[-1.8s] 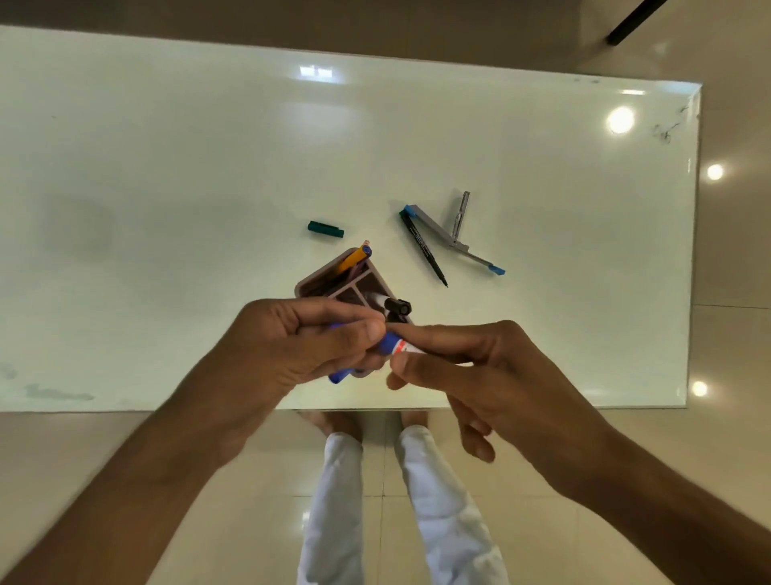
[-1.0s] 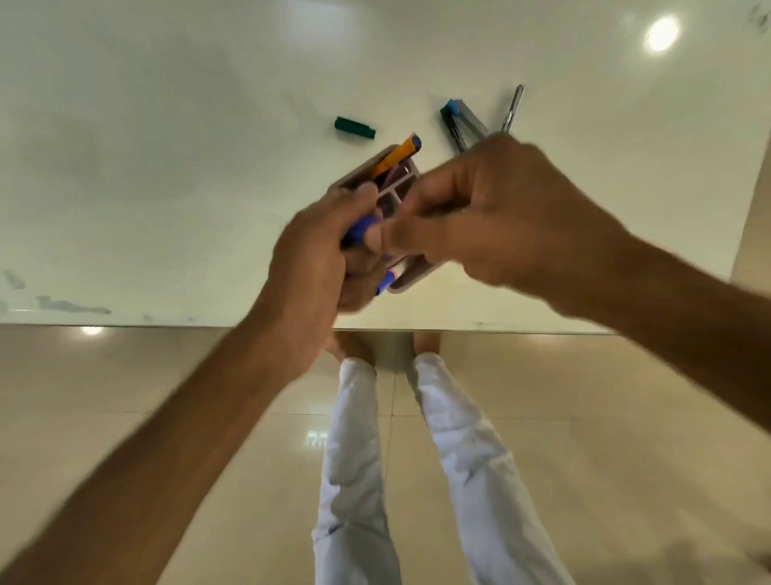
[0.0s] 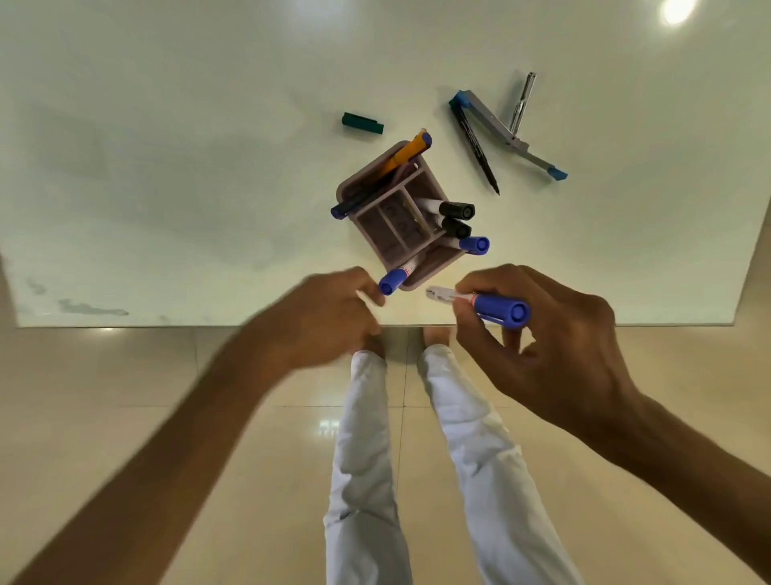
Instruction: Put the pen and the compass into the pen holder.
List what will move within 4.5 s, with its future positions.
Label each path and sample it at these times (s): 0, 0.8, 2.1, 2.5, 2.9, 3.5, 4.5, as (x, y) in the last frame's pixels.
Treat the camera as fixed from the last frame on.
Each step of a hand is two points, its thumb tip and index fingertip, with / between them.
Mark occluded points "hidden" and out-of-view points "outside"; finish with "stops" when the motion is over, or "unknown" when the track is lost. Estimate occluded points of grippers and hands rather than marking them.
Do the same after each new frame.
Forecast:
white marker with blue cap: (479, 305) (447, 260) (457, 237) stops
metal compass with blue tips: (511, 138) (511, 138) (541, 76) (698, 67) (538, 202) (440, 320) (355, 240)
left hand: (368, 310)/(386, 310) (352, 273)/(357, 285) (315, 236)/(332, 245) (350, 179)/(378, 157) (537, 234)/(514, 226) (440, 373)/(447, 241) (387, 254)/(352, 211)
right hand: (462, 303)/(472, 291) (434, 264)/(444, 244) (558, 68)/(561, 73) (659, 33)/(683, 46) (523, 183)/(484, 207) (449, 318)/(454, 362) (519, 243)/(508, 264)

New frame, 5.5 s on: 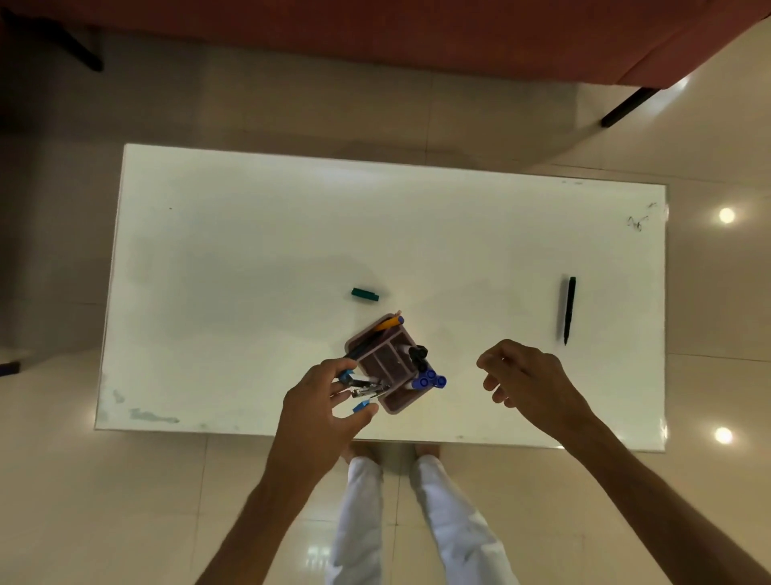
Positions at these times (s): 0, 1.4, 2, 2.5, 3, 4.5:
metal compass with blue tips: (361, 388) (395, 362) stops
black pen with green end: (570, 309) (552, 332) (506, 335) (506, 333) (448, 335) (393, 330)
green pen cap: (365, 294) (365, 294) (368, 297) (353, 295) (354, 321) (421, 325)
left hand: (377, 407)/(357, 365) (362, 334)/(350, 316) (368, 300)/(367, 294) (388, 294)/(391, 292) (384, 322)/(381, 325) (260, 311)/(287, 330)
right hand: (491, 361)/(485, 373) (538, 327)/(529, 327) (520, 344)/(516, 345) (513, 340)/(505, 332) (455, 339)/(448, 334) (391, 330)/(385, 326)

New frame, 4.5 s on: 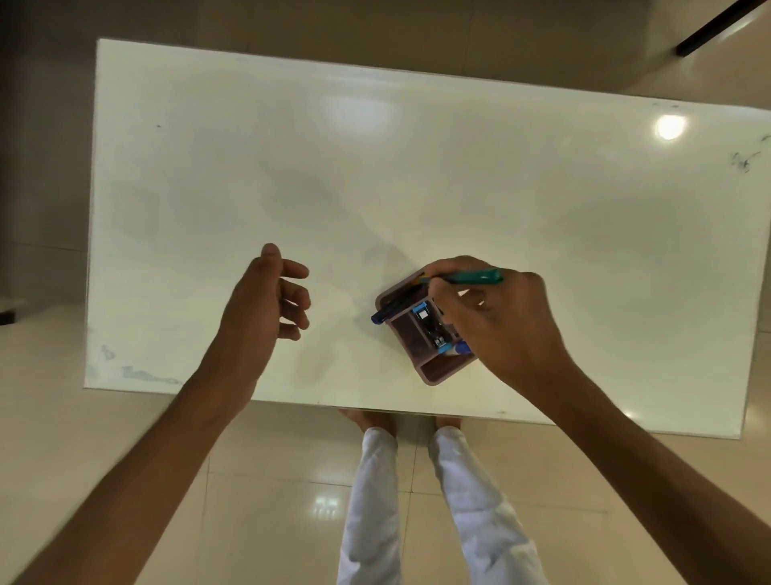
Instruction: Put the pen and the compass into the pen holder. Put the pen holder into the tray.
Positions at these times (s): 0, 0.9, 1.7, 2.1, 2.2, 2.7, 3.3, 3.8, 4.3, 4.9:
black pen with green end: (443, 281) (460, 276) (462, 263) (429, 274) (433, 272) (433, 272) (433, 272) hidden hidden hidden
green pen cap: (478, 276) (483, 271) (488, 257) (432, 273) (444, 265) (444, 265) (444, 265) hidden hidden hidden
pink compartment pen holder: (428, 328) (441, 322) (441, 311) stops
gray perforated tray: hidden hidden hidden hidden hidden hidden hidden (270, 387) (283, 333) outside
left hand: (272, 249)/(306, 277) (401, 308)/(412, 306) (439, 318)/(439, 277) (427, 337)/(426, 320) (405, 335)/(407, 328) (362, 342)/(367, 344) (267, 504)/(278, 504) (221, 495)/(226, 479) (244, 425)/(247, 415) (153, 579)/(150, 556)
right hand: (444, 280)/(435, 275) (476, 277)/(475, 265) (475, 265)/(472, 251) (445, 279)/(444, 250) (475, 271)/(473, 246) (503, 380)/(504, 382) (371, 502)/(369, 509) (339, 455)/(340, 429) (324, 346)/(318, 330) outside

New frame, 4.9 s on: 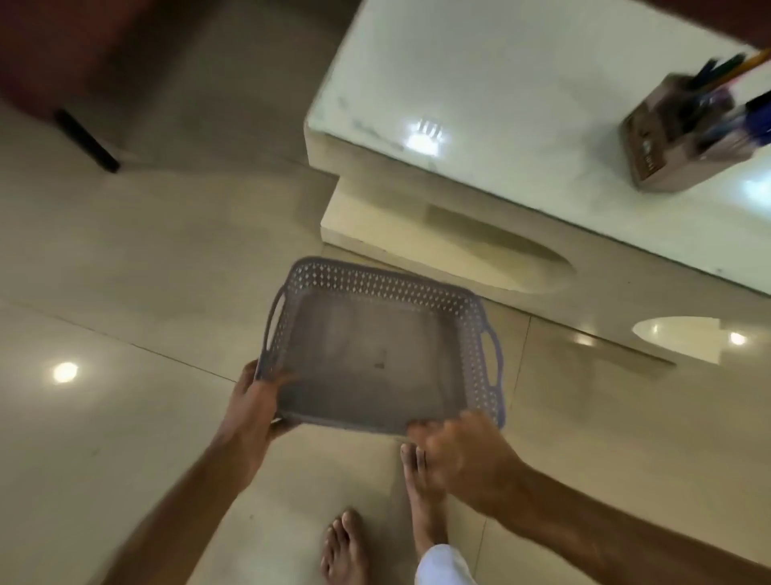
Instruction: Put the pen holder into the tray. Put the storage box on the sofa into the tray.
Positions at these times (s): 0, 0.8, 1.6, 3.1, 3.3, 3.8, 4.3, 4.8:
pink compartment pen holder: (687, 133) (687, 133) (736, 34) (477, 73) stops
gray perforated tray: (381, 347) (496, 80) (531, 68) (552, 104) stops
left hand: (295, 375)/(286, 358) (374, 76)/(368, 79) (407, 69)/(409, 79) outside unknown
right hand: (445, 483)/(434, 462) (752, 159)/(732, 167) outside outside unknown

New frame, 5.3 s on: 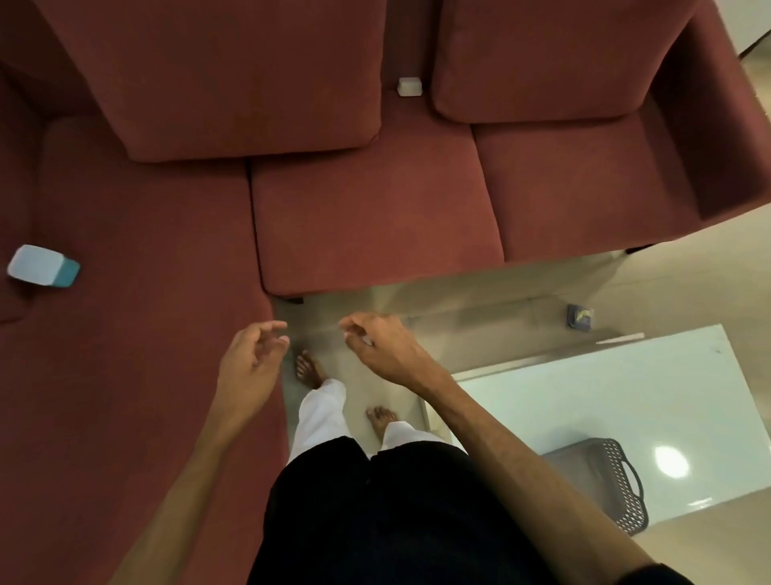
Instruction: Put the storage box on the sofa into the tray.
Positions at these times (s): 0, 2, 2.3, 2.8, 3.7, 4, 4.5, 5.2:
blue storage box with white lid: (43, 267) (54, 249) (96, 217) (301, 217) (535, 434) (614, 491) (547, 484) (552, 483)
left hand: (283, 339)/(285, 327) (68, 243)/(50, 248) (92, 222)/(96, 215) (286, 253)/(293, 220) (503, 434)/(514, 421) (531, 448)/(533, 445) (514, 420)/(516, 418) (502, 345)/(506, 339)
right hand: (351, 335)/(344, 328) (144, 221)/(148, 223) (154, 208)/(165, 206) (313, 205)/(328, 221) (569, 454)/(572, 453) (634, 504)/(637, 500) (570, 496)/(569, 476) (557, 358)/(553, 345)

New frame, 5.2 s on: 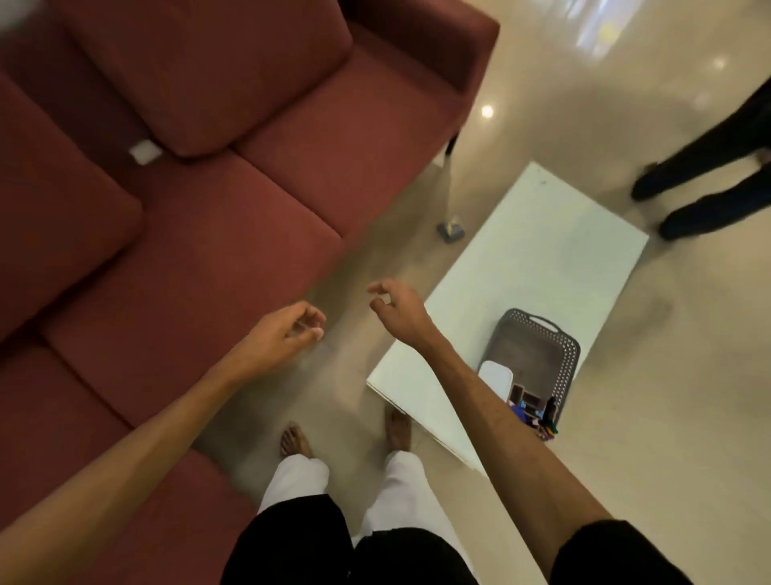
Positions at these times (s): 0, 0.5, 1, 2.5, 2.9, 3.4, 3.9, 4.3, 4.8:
small container with gray-blue lid: (451, 229) (451, 229) (451, 229) (448, 232) (457, 194) (498, 128) (482, 241) (476, 332) (543, 375)
left hand: (319, 332)/(322, 323) (192, 300)/(197, 297) (326, 199)/(328, 203) (434, 235)/(432, 239) (437, 193)/(437, 197) (491, 109)/(482, 125) (435, 158)/(431, 169) (413, 188)/(405, 198) (453, 254)/(441, 270)
right hand: (378, 303)/(372, 294) (324, 287)/(320, 283) (426, 235)/(420, 232) (438, 237)/(455, 227) (468, 185)/(451, 195) (517, 116)/(510, 134) (474, 243)/(465, 260) (470, 333)/(462, 343) (557, 378)/(558, 389)

